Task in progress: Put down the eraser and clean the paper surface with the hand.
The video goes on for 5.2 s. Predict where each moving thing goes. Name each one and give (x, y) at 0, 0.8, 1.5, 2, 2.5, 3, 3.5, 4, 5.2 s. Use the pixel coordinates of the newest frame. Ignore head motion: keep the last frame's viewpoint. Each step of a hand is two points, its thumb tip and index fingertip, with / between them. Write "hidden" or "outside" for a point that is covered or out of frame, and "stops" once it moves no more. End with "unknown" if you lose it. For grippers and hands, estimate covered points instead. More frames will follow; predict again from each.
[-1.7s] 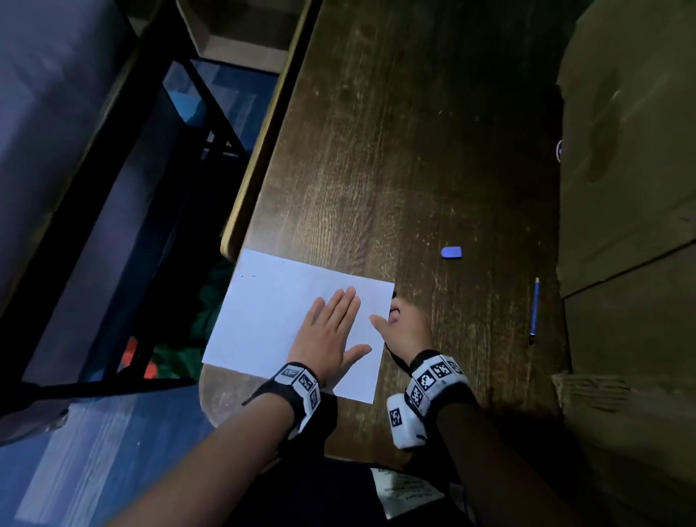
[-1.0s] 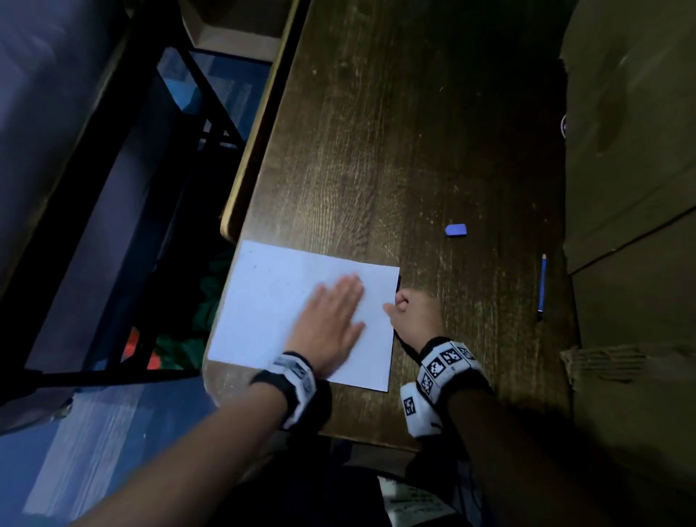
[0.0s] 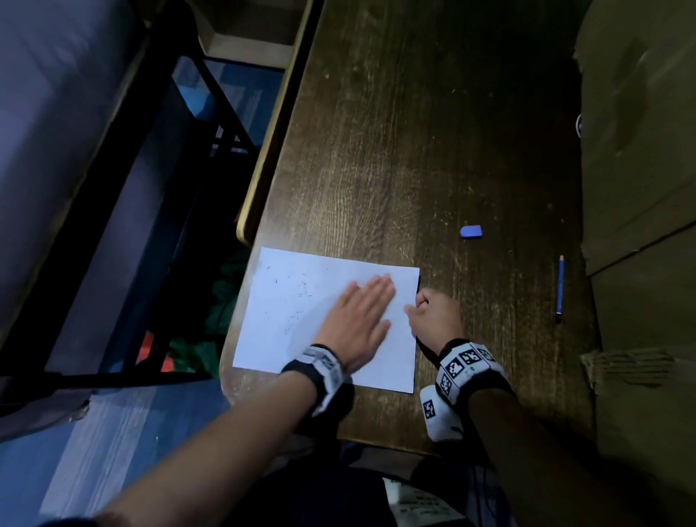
left hand: (386, 320)/(388, 286) (322, 267)/(318, 239) (352, 291)/(349, 257) (332, 337)/(339, 300) (306, 332)/(321, 296) (331, 325)/(346, 290) (341, 283)/(347, 250) (297, 260)/(289, 231) (325, 277)/(325, 243)
right hand: (409, 307)/(419, 316) (413, 303)/(411, 306) (411, 302)/(405, 301) (412, 302)/(411, 302) (411, 305)/(412, 306) (411, 305)/(412, 305) (410, 304)/(406, 304) (411, 304)/(410, 306) (401, 306)/(395, 306)

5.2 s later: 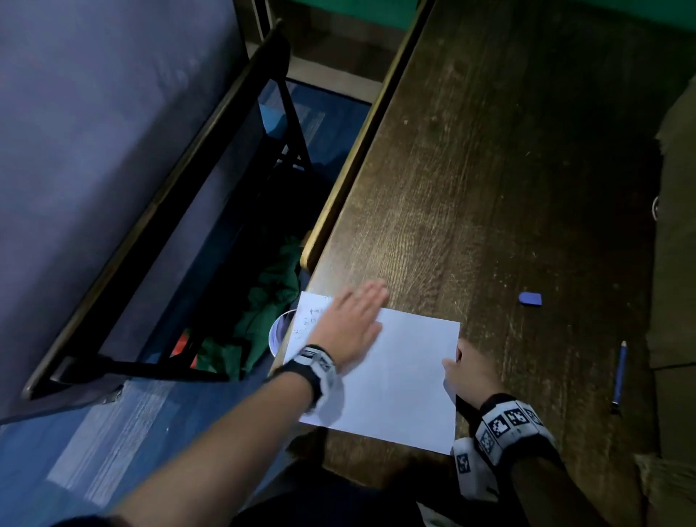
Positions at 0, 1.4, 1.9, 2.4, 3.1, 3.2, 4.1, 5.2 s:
white sheet of paper: (372, 368) (372, 368) (372, 369) (369, 366) (372, 364) (372, 363) (371, 363) (366, 349)
left hand: (380, 320)/(384, 286) (334, 342)/(335, 306) (344, 338)/(348, 303) (393, 396)/(406, 360) (355, 363)/(361, 328) (307, 332)/(304, 300) (334, 334)/(329, 300) (383, 341)/(386, 313)
right hand: (450, 363)/(444, 362) (452, 363)/(446, 355) (451, 362)/(447, 360) (447, 359)/(447, 359) (448, 362)/(453, 371) (449, 363)/(455, 373) (451, 363)/(448, 363) (443, 364)/(457, 371)

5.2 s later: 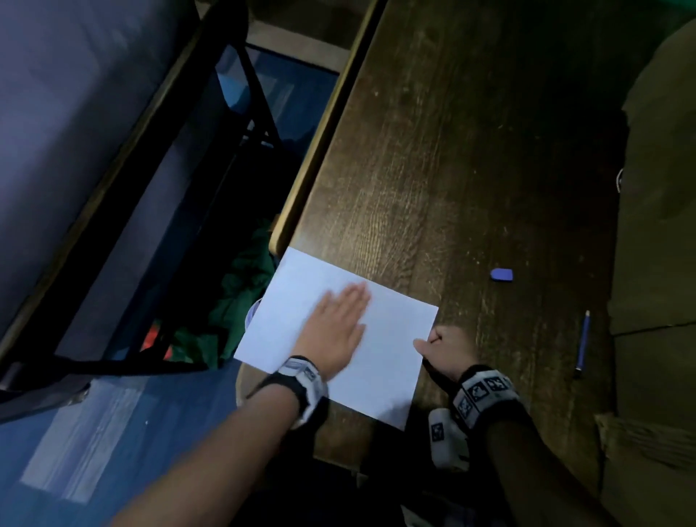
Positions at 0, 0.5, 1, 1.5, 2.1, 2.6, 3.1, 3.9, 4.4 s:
white sheet of paper: (341, 334) (339, 358) (347, 344) (347, 348) (346, 346) (346, 347) (347, 348) (351, 363) (374, 352)
left hand: (358, 324)/(361, 296) (403, 350)/(409, 312) (295, 291)/(287, 254) (256, 306)/(258, 281) (347, 318)/(350, 286) (401, 374)/(412, 338) (300, 312)/(297, 279) (284, 330)/(283, 292) (342, 339)/(346, 288)
right hand: (418, 344)/(432, 350) (418, 353)/(426, 359) (424, 351)/(436, 356) (425, 350)/(435, 352) (428, 348)/(435, 352) (428, 349)/(431, 357) (427, 350)/(426, 352) (434, 358)/(443, 363) (415, 373)/(436, 332)

